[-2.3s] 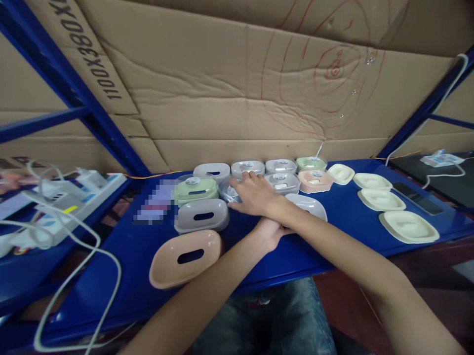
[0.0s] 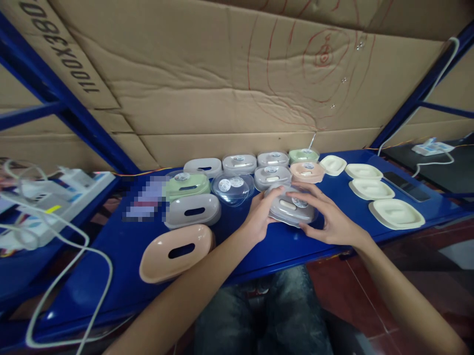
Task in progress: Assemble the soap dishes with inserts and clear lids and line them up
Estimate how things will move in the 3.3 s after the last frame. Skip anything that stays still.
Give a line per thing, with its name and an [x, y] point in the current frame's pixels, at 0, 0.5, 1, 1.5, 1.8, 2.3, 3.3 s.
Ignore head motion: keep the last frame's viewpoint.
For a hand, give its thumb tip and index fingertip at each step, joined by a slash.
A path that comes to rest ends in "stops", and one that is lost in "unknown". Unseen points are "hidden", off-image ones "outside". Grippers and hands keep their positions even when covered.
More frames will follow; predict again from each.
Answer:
grey slotted soap dish: [291, 209] [288, 208] [289, 208] [309, 208] [317, 199] [310, 196] [311, 193]
cream oval insert tray: [288, 206] [286, 205] [286, 204] [305, 207] [314, 199] [309, 195] [310, 193]
clear lid with sticker: [293, 204] [290, 203] [291, 202] [310, 203] [317, 195] [309, 191] [312, 188]
cream oval insert tray: [333, 166] [333, 166] [333, 166] [333, 166] [333, 166] [333, 166] [336, 156]
left hand: [285, 187]/[284, 189] [284, 187]/[282, 187] [285, 189]/[282, 187] [296, 196]/[292, 198] [292, 203]/[291, 200] [295, 213]/[294, 205] [297, 211]/[297, 205]
right hand: [300, 225]/[286, 196] [296, 224]/[285, 195] [291, 224]/[289, 189] [310, 223]/[305, 192] [322, 210]/[312, 185] [319, 203]/[307, 181] [336, 163]/[335, 165]

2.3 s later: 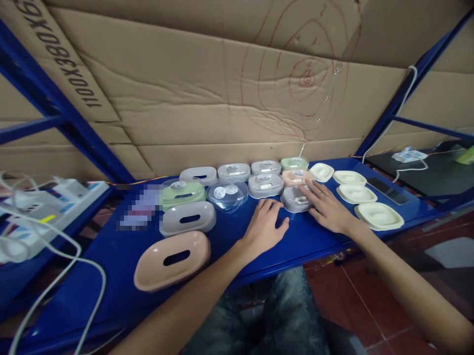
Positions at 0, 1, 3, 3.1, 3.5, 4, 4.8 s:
peach slotted soap dish: [173, 259] [173, 259] [173, 185] [234, 153] [246, 166] [236, 171] [223, 158]
cream oval insert tray: [321, 173] [323, 164] hidden [241, 186] [230, 173] [233, 174] [221, 159]
right hand: [309, 207]/[298, 187] [324, 170]/[323, 172] [195, 201]/[187, 188] [243, 166]/[237, 154] [246, 177]/[241, 164] [246, 182]/[242, 172] [261, 162]/[256, 158]

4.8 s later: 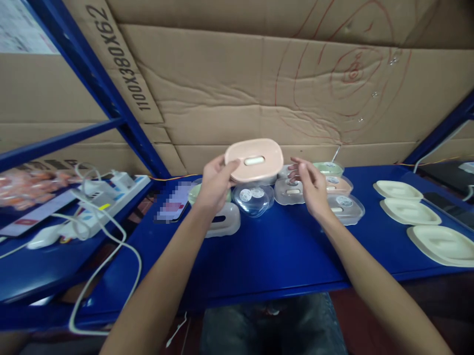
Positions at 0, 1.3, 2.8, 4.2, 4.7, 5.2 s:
peach slotted soap dish: [254, 161] [258, 185] [261, 184] [304, 220] [311, 214] [314, 214]
cream oval insert tray: [254, 162] [258, 186] [261, 188] hidden hidden hidden
clear lid with sticker: [253, 198] [261, 177] [261, 183] [305, 216] [312, 210] [314, 209]
left hand: [243, 161]/[240, 153] [243, 166]/[252, 163] [253, 175]/[253, 165] [299, 234]/[302, 219] [308, 227]/[307, 209] [314, 229]/[313, 208]
right hand: [296, 167]/[288, 161] [269, 204]/[272, 169] [273, 186]/[273, 170] [332, 211]/[337, 199] [339, 213]/[347, 195] [344, 211]/[352, 194]

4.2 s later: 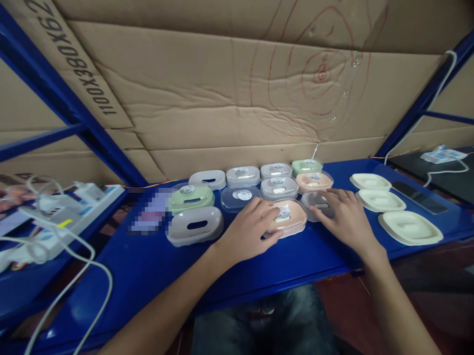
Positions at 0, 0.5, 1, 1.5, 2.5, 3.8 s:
peach slotted soap dish: [284, 218] [291, 211] stops
clear lid with sticker: [284, 214] [291, 207] stops
cream oval insert tray: [410, 228] [410, 228] [410, 228] [410, 228] [411, 228] [269, 191]
left hand: [280, 231]/[283, 217] [290, 224]/[288, 207] [296, 225]/[294, 205] [295, 225]/[287, 197] [297, 225]/[290, 196] [270, 195]/[271, 187]
right hand: [312, 207]/[316, 194] [319, 208]/[325, 190] [323, 205]/[329, 189] [320, 207]/[330, 190] [394, 236]/[398, 238] unknown

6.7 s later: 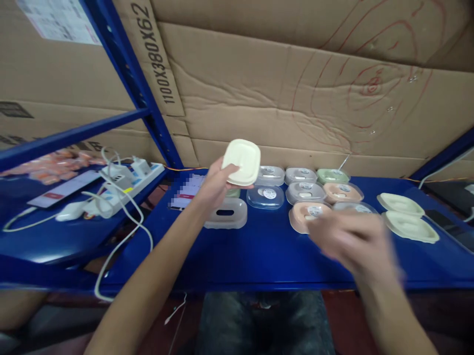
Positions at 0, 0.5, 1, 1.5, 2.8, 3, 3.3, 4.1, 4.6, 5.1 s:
cream oval insert tray: [241, 162] [238, 164] [218, 158] [250, 190] [238, 173] [237, 172] [239, 172] [241, 174] [247, 179] [265, 196]
grey slotted soap dish: [226, 213] [226, 220] [237, 201] [255, 177] [237, 171] [237, 170] [239, 171] [240, 173] [247, 179] [266, 196]
clear lid with sticker: [266, 196] [266, 196] [266, 196] hidden [262, 198] [261, 198] [261, 206] [264, 204] [283, 186] [269, 194]
clear lid with sticker: [266, 199] [266, 199] [266, 199] hidden [262, 201] [261, 201] [260, 210] [260, 215] [255, 226] [255, 226]
left hand: [245, 169]/[242, 156] [236, 165]/[234, 163] [210, 151]/[214, 147] [232, 161]/[248, 166] [229, 167]/[231, 163] [229, 166]/[231, 163] [226, 163]/[232, 161] [227, 164]/[233, 161] [233, 166]/[242, 168] [256, 174]/[264, 180]

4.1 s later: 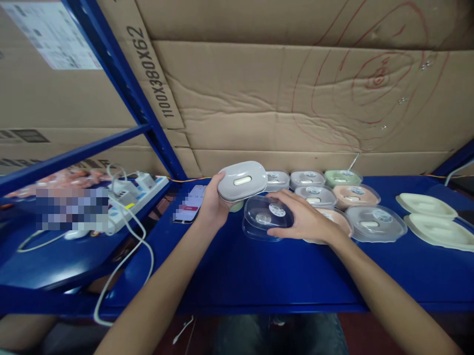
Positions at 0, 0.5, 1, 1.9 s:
cream oval insert tray: [243, 181] [250, 187] [269, 204] [270, 199]
grey slotted soap dish: [242, 180] [250, 187] [270, 204] [271, 198]
clear lid with sticker: [268, 213] [287, 193] [273, 202] [273, 196]
clear lid with sticker: [264, 226] [259, 239] stops
left hand: [227, 173]/[234, 169] [234, 174]/[244, 175] [257, 181]/[267, 187] [263, 187]/[262, 185]
right hand: [269, 234]/[264, 200] [278, 214]/[281, 175] [271, 224]/[268, 186] [270, 219]/[270, 176]

